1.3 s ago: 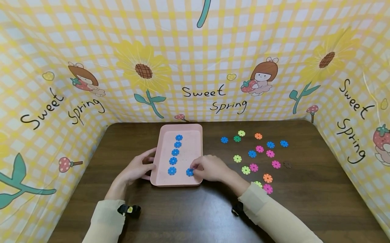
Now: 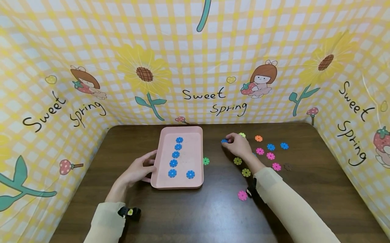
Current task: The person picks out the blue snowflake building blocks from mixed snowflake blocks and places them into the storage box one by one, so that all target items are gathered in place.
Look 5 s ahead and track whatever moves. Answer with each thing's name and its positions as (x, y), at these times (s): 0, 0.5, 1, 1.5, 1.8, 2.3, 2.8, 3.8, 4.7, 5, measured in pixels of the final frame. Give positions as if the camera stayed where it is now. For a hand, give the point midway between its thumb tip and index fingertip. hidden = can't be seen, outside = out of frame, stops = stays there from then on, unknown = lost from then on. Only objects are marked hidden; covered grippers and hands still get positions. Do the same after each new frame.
blue snowflake block: (225, 142) (225, 142) (225, 142) (219, 143) (210, 146) (196, 158) (191, 164) stops
right hand: (217, 141) (217, 142) (216, 143) (211, 143) (201, 146) (188, 158) (184, 163) (199, 154) (242, 154) (247, 156)

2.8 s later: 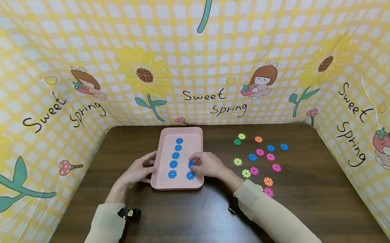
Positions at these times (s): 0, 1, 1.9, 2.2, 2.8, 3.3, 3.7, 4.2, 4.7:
blue snowflake block: (252, 157) (252, 157) (252, 157) (253, 157) (252, 157) (251, 158) (240, 155) (217, 157) (200, 155)
right hand: (184, 164) (199, 155) (242, 155) (247, 157) (245, 157) (245, 156) (233, 154) (212, 155) (194, 154)

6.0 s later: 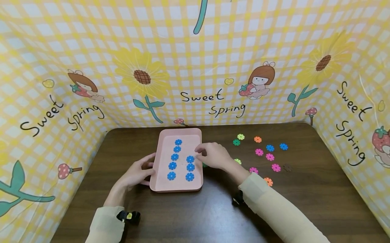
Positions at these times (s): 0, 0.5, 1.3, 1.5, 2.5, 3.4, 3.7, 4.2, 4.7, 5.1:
blue snowflake block: (270, 148) (270, 148) (270, 147) (269, 147) (270, 147) (258, 144) (244, 144) (217, 145) (199, 144) (193, 148)
right hand: (189, 153) (212, 146) (257, 141) (262, 145) (263, 147) (250, 142) (237, 143) (210, 144) (192, 143) (186, 147)

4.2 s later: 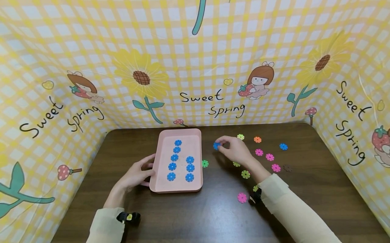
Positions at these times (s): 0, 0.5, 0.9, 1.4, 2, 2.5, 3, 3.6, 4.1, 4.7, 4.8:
blue snowflake block: (217, 145) (198, 145) (192, 148) stops
right hand: (210, 145) (192, 144) (186, 147) (186, 149) (199, 140) (231, 137) (262, 140) (275, 145) stops

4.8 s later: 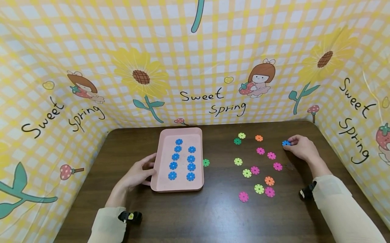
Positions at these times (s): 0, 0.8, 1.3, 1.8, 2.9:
blue snowflake block: (286, 143) (277, 140) (252, 137) (222, 135) (194, 139)
right hand: (278, 144) (268, 139) (244, 136) (214, 135) (186, 139)

